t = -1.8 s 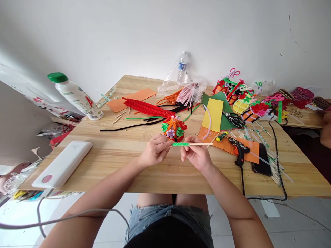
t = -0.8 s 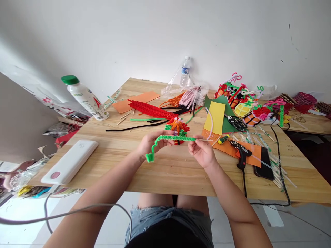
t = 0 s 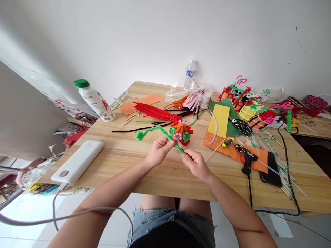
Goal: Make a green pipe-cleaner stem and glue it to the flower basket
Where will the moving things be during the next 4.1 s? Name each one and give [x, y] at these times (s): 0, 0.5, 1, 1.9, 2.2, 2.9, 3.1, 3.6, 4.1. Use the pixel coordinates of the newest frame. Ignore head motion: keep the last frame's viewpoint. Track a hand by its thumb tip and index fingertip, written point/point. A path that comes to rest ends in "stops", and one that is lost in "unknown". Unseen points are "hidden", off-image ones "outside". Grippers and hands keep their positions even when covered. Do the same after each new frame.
left hand: [175, 142]/[178, 141] [179, 147]/[181, 146] [174, 142]/[178, 142] [170, 139]/[173, 137] [168, 136]/[171, 134] [170, 138]/[173, 136] [166, 133]/[172, 134] [166, 132]/[170, 134] [163, 129]/[167, 135]

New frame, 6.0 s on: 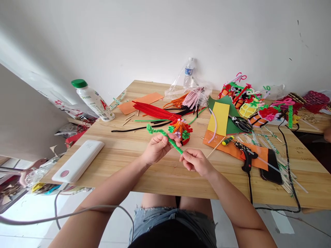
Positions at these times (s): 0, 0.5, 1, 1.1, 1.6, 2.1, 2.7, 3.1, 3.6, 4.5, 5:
green pipe-cleaner stem on wooden stick: [165, 135] [166, 138] [166, 136] [166, 137] [166, 139] [164, 137] [156, 153] [169, 161] [169, 155] stops
left hand: [168, 138]/[173, 138] [174, 144]/[179, 144] [173, 142]/[177, 143] [173, 142]/[177, 143] [174, 145]/[179, 147] [179, 146]/[182, 146] [185, 157]/[188, 153] [180, 150]/[183, 147] [181, 155]/[184, 153] stops
right hand: [183, 152]/[181, 161] [183, 154]/[183, 156] [183, 157]/[183, 153] [183, 156]/[183, 155] [184, 153]/[181, 157] [185, 152]/[182, 155] [188, 152]/[183, 153] [216, 140]/[216, 141] [229, 136]/[226, 133] [203, 146]/[205, 146] [213, 134]/[211, 137]

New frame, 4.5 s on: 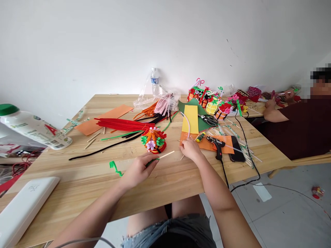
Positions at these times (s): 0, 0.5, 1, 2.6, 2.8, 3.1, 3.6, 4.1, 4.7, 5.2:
green pipe-cleaner stem on wooden stick: [145, 165] [144, 165] [130, 166] [125, 168] [125, 167] [125, 169] [131, 160] [126, 166] [127, 167] [127, 169]
large black scissors: hidden hidden hidden hidden [212, 116] [207, 123] [169, 164] [163, 165] [165, 166] [166, 166]
dark green sheet: [201, 113] [201, 113] [201, 113] [193, 108] [194, 114] stops
yellow sheet: [190, 118] [190, 118] [190, 118] [185, 118] [182, 119] stops
black-and-white handled scissors: [208, 120] [208, 120] [208, 120] [195, 124] [191, 124] stops
left hand: [158, 160]/[161, 159] [157, 160]/[161, 159] [155, 156]/[159, 155] [151, 154]/[157, 151] [151, 155]/[157, 152] [152, 156]/[157, 153] [148, 152]/[152, 151] [150, 162]/[157, 156] [151, 165]/[159, 158] [151, 164]/[159, 159]
right hand: [181, 146]/[182, 146] [187, 133]/[186, 137] [211, 125]/[211, 123] [207, 124]/[209, 118] [211, 119]/[214, 116] [201, 125]/[199, 117] [157, 167]/[158, 152] [155, 169]/[156, 155] [158, 167]/[156, 156] [164, 166]/[159, 161]

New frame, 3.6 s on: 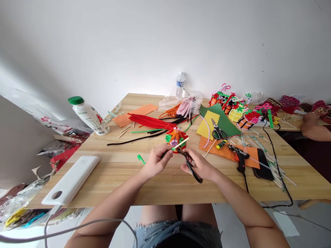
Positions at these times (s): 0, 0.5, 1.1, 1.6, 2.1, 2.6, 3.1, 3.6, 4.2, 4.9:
green pipe-cleaner stem on wooden stick: [158, 156] [154, 161] [155, 161] [155, 163] [154, 163] [155, 163] [165, 162] [166, 162] [175, 167] [175, 161]
left hand: [173, 151]/[176, 151] [173, 160]/[180, 156] [174, 163]/[183, 159] [175, 163]/[183, 160] [176, 160]/[181, 157] [176, 161]/[183, 159] [179, 161]/[181, 166] [181, 164]/[181, 169] [180, 166]/[177, 173] [180, 164]/[183, 167]
right hand: [179, 167]/[180, 153] [177, 169]/[178, 156] [179, 167]/[179, 156] [184, 167]/[180, 161] [185, 166]/[181, 158] [185, 165]/[181, 157] [186, 165]/[181, 156] [189, 167]/[183, 162] [187, 167]/[182, 162] [189, 165]/[184, 161]

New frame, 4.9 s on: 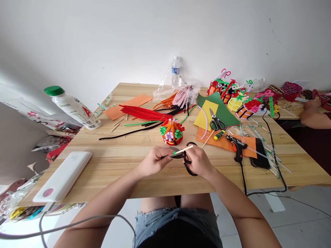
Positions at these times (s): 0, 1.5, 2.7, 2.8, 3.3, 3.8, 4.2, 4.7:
green pipe-cleaner stem on wooden stick: [171, 154] [148, 156] [145, 162] [145, 164] [147, 152] [161, 144] [167, 143] [179, 149]
large black scissors: [185, 156] [207, 135] stops
left hand: [176, 157]/[179, 160] [172, 152]/[169, 157] [172, 155]/[169, 159] [171, 154]/[168, 158] [174, 153]/[175, 151] [177, 168]/[183, 166] [163, 144]/[165, 139] [175, 152]/[175, 137]
right hand: [186, 157]/[180, 153] [178, 151]/[177, 148] [177, 153]/[180, 158] [177, 153]/[180, 158] [195, 138]/[194, 134] [184, 151]/[183, 153] [189, 149]/[188, 151] [184, 158]/[182, 162]

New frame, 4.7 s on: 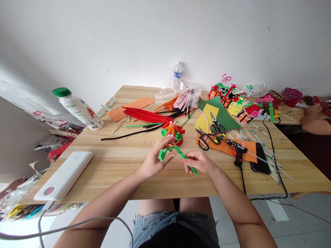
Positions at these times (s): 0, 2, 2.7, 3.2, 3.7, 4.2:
green pipe-cleaner stem on wooden stick: [178, 151] [172, 164] [174, 168] [170, 171] [164, 168] [163, 169]
black hot glue gun: [238, 149] [238, 149] [242, 148] [251, 137] [196, 126] [184, 123]
left hand: [175, 154]/[175, 140] [169, 147]/[169, 146] [171, 148]/[171, 147] [170, 148]/[172, 147] [166, 143]/[167, 142] [167, 143]/[168, 142]
right hand: [183, 160]/[182, 165] [232, 128]/[233, 132] [239, 154]/[239, 156] [239, 147]/[241, 146] [200, 135]/[200, 134] [192, 130]/[193, 134]

